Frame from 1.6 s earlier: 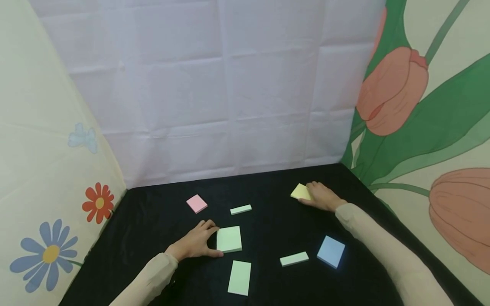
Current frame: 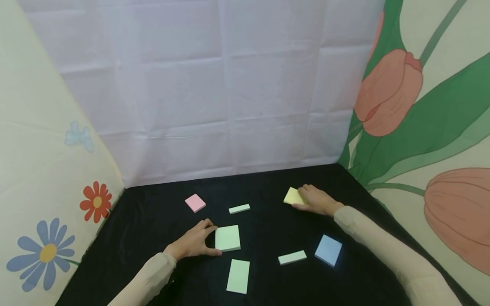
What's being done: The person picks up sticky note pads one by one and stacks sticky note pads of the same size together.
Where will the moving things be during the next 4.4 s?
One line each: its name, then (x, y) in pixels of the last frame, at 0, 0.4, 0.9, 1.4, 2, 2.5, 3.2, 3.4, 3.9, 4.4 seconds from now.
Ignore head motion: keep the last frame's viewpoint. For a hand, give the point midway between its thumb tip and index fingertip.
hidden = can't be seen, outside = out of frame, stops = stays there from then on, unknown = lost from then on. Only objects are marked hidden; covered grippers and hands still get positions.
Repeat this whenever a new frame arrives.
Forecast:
yellow square sticky note pad: (295, 197) (293, 198) (290, 200) (286, 201) (279, 205) (272, 209) (264, 217) (262, 219) (253, 223) (245, 226)
right hand: (306, 200) (303, 201) (300, 203) (296, 204) (289, 209) (282, 213) (274, 220) (270, 222) (263, 227) (254, 230)

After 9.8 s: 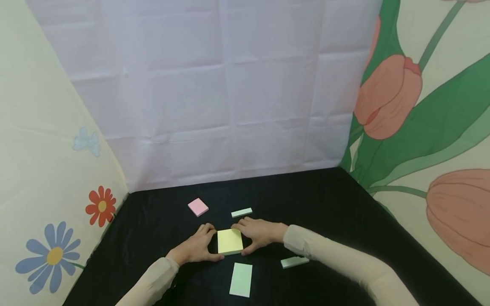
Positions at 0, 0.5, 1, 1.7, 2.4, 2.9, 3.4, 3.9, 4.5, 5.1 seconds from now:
left hand: (232, 245) (232, 245) (232, 245) (228, 236) (225, 228) (219, 223) (218, 223) (211, 218) (207, 213) (205, 210)
right hand: (246, 241) (249, 240) (252, 238) (255, 238) (256, 247) (254, 262) (247, 275) (248, 283) (248, 287) (247, 291)

